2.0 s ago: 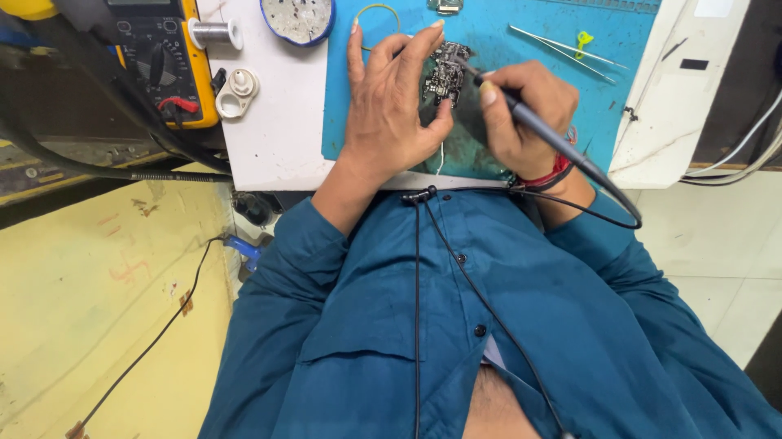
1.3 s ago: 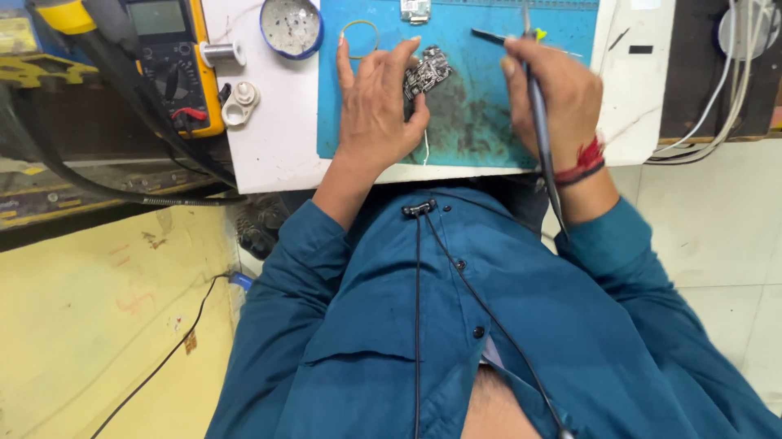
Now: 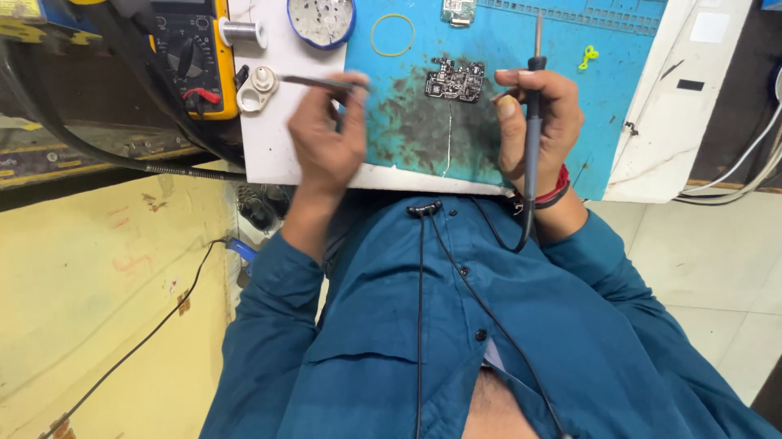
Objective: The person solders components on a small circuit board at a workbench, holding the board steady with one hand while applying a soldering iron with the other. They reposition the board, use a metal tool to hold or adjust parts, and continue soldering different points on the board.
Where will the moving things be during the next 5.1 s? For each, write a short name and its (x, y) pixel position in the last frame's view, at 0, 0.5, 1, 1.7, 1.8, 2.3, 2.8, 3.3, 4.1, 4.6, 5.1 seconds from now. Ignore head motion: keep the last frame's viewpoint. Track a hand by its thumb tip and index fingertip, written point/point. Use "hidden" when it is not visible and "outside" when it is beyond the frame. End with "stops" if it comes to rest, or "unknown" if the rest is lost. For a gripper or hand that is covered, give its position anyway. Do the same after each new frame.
grey soldering iron: (534, 128) (515, 132) (514, 132) (571, 126) (561, 135) (541, 150) (538, 151) (533, 153) (525, 154) stops
metal tweezers: (328, 84) (278, 14) (259, 18) (372, 85) (386, 89) (397, 105) (402, 107) (399, 106) (395, 101) stops
left hand: (358, 88)/(356, 78) (308, 7)/(302, 3) (299, 11)/(296, 11) (412, 87)/(408, 77) (424, 92)/(421, 84) (431, 101)/(429, 95) (436, 103)/(432, 96) (435, 103)/(431, 96) (429, 100)/(427, 91) (426, 97)/(426, 88) (426, 94)/(426, 85)
right hand: (505, 96)/(523, 75) (487, 97)/(503, 79) (488, 99)/(503, 77) (527, 103)/(525, 93) (517, 106)/(516, 100) (493, 117)/(497, 115) (487, 120)/(494, 116) (485, 122)/(493, 118) (478, 123)/(485, 117) stops

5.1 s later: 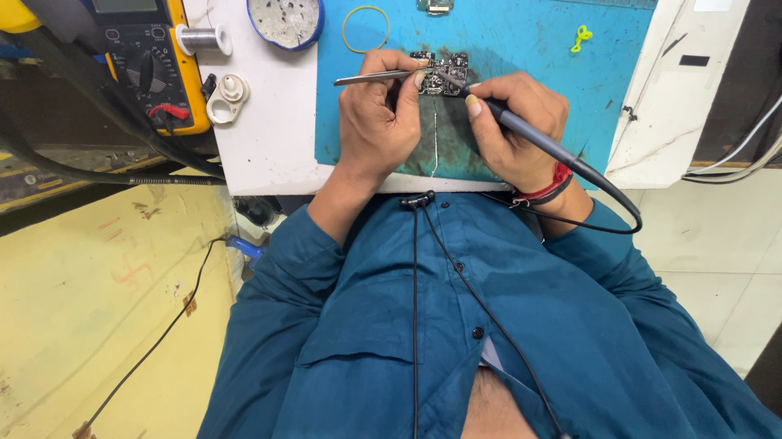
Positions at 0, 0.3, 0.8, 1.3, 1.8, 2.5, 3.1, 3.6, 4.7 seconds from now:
grey soldering iron: (523, 128) (529, 120) (511, 147) stops
right hand: (470, 95)/(478, 90) (477, 93)/(488, 81) (466, 109)/(477, 104) (464, 109)/(476, 106) (469, 108)/(477, 105) stops

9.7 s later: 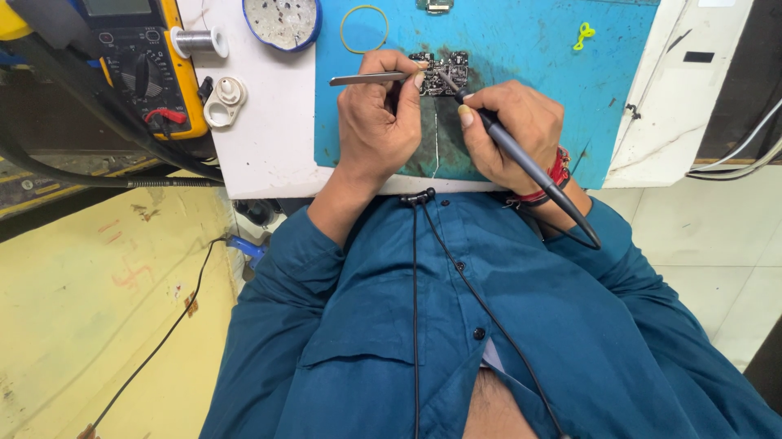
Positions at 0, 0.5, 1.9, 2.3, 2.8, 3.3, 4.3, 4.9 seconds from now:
grey soldering iron: (511, 146) (510, 148) (484, 127) (501, 124) (512, 147) (510, 148) (510, 149) (503, 135)
metal tweezers: (380, 78) (379, 79) (380, 76) (377, 77) (380, 77) (379, 77) (380, 76) (374, 63)
right hand: (465, 109)/(473, 104) (464, 108)/(474, 106) (451, 98)/(464, 69) (467, 98)/(491, 69) (459, 113)/(471, 104) (459, 112)/(470, 105) (459, 109)/(469, 102) (456, 96)/(464, 89)

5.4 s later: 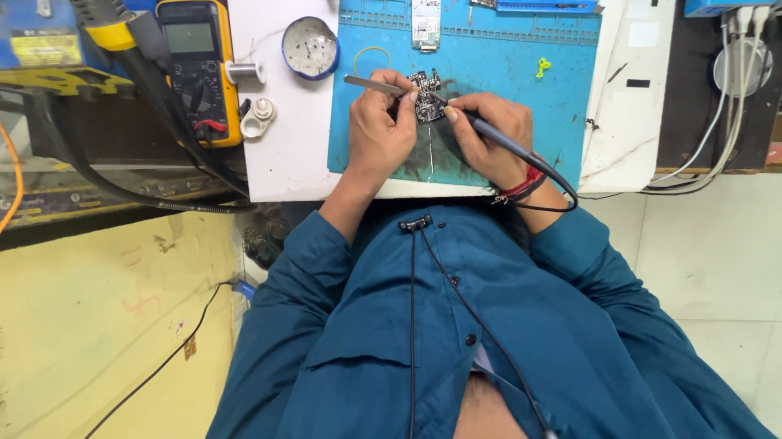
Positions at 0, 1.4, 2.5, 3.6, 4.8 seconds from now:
grey soldering iron: (495, 135) (504, 163) (501, 185) stops
small black circuit board: (428, 96) (429, 121) (430, 133) stops
metal tweezers: (381, 87) (381, 117) (383, 135) stops
left hand: (411, 91)/(407, 88) (413, 117)/(406, 110) (415, 134)/(409, 128) stops
right hand: (449, 108)/(454, 105) (454, 142)/(469, 132) (454, 159)/(467, 153) stops

